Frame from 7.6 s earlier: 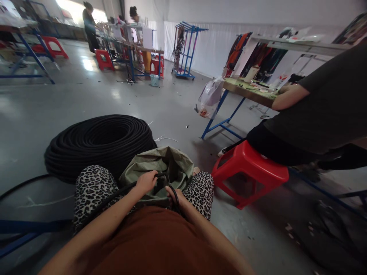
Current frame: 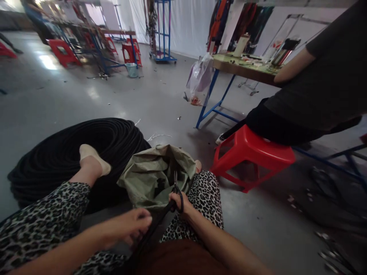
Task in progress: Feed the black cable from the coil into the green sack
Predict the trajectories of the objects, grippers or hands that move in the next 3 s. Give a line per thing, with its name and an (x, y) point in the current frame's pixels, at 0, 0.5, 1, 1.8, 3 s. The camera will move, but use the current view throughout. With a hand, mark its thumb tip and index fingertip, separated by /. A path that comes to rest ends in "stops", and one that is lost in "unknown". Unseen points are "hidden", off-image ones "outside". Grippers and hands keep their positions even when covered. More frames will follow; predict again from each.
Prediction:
black cable: (162, 216) (164, 156) (162, 178) (160, 187) (164, 186)
left hand: (148, 206)/(146, 209) (147, 167)/(148, 160) (157, 182)/(158, 176) (157, 189)/(159, 183) (160, 191)/(161, 185)
right hand: (170, 196)/(170, 200) (174, 184)/(176, 191) unknown

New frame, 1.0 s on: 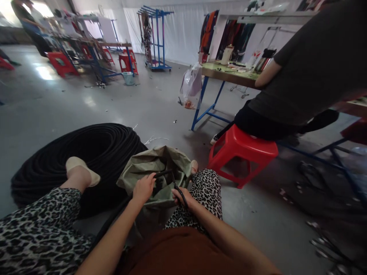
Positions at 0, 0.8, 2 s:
black cable: (159, 175) (158, 183) (161, 183)
left hand: (155, 179)/(156, 174) (154, 186)/(157, 181) (157, 187)/(158, 183)

